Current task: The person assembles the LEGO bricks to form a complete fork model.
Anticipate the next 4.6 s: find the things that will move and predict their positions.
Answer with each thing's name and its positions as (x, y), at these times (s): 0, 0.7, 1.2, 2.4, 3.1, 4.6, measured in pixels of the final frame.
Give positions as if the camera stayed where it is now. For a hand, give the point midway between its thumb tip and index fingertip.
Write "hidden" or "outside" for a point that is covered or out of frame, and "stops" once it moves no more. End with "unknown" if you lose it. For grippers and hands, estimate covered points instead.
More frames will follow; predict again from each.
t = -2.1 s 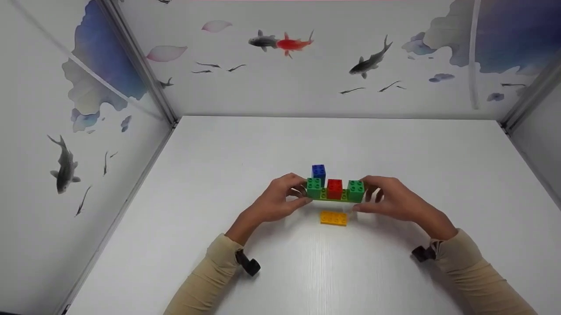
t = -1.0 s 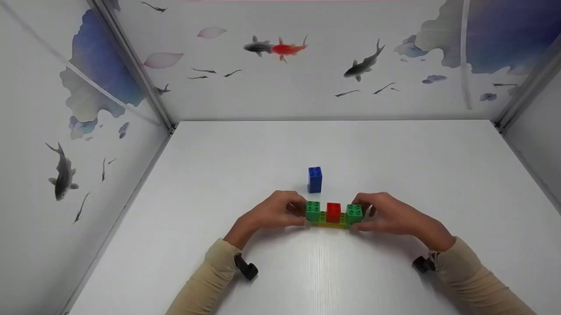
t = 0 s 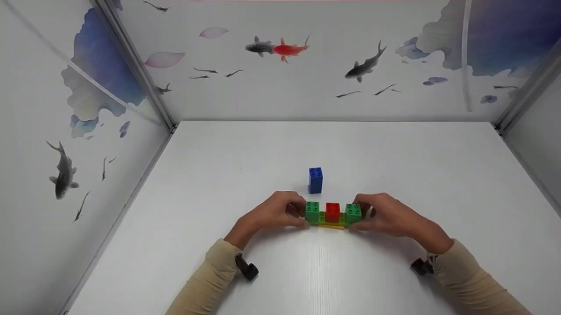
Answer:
lime LEGO plate with green and red prongs: (332, 214) (333, 215) (333, 217) (333, 216) (331, 217) (338, 192)
yellow LEGO plate: (331, 226) (331, 226) (332, 227) (332, 227) (330, 227) (338, 204)
tall blue LEGO brick: (316, 180) (316, 180) (316, 180) (316, 180) (316, 181) (338, 213)
left hand: (312, 219) (313, 220) (312, 221) (312, 175) (318, 181) (338, 199)
right hand: (355, 222) (355, 224) (355, 225) (354, 223) (353, 222) (363, 199)

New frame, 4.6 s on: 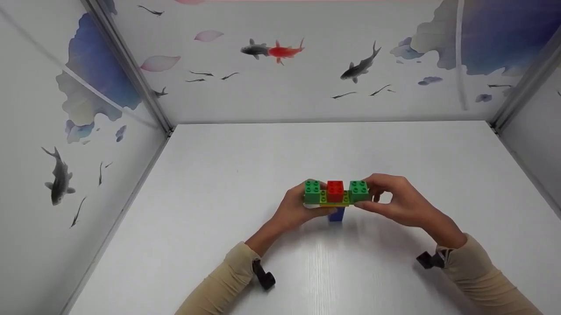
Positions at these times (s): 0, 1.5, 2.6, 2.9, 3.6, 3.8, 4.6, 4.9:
left hand: (335, 200) (319, 200) (321, 194) stops

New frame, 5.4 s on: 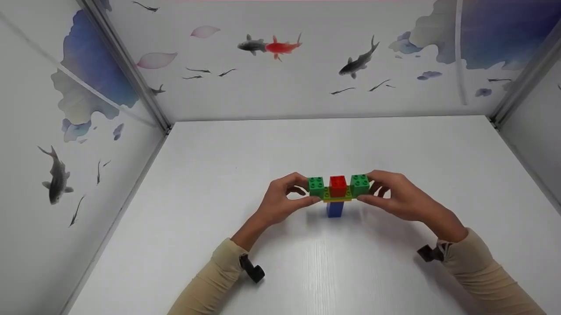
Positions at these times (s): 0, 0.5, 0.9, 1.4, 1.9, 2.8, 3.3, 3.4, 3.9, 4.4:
lime LEGO plate with green and red prongs: (338, 188) (338, 189) (338, 188) (338, 188) (337, 188) (334, 185) (326, 177) stops
yellow LEGO plate: (337, 199) (338, 200) (337, 200) (337, 200) (335, 198) (330, 196) (324, 188) (325, 187) (329, 185) (330, 185)
tall blue LEGO brick: (335, 209) (335, 209) (335, 209) (334, 209) (334, 208) (323, 214) (322, 206) (322, 206) (331, 203) (332, 203)
left hand: (320, 194) (319, 195) (320, 194) (319, 191) (320, 189) (314, 175) (306, 173) (306, 172) (309, 176) (310, 179)
right hand: (362, 196) (362, 196) (363, 197) (363, 197) (362, 198) (359, 172) (354, 175) (354, 174) (354, 169) (352, 178)

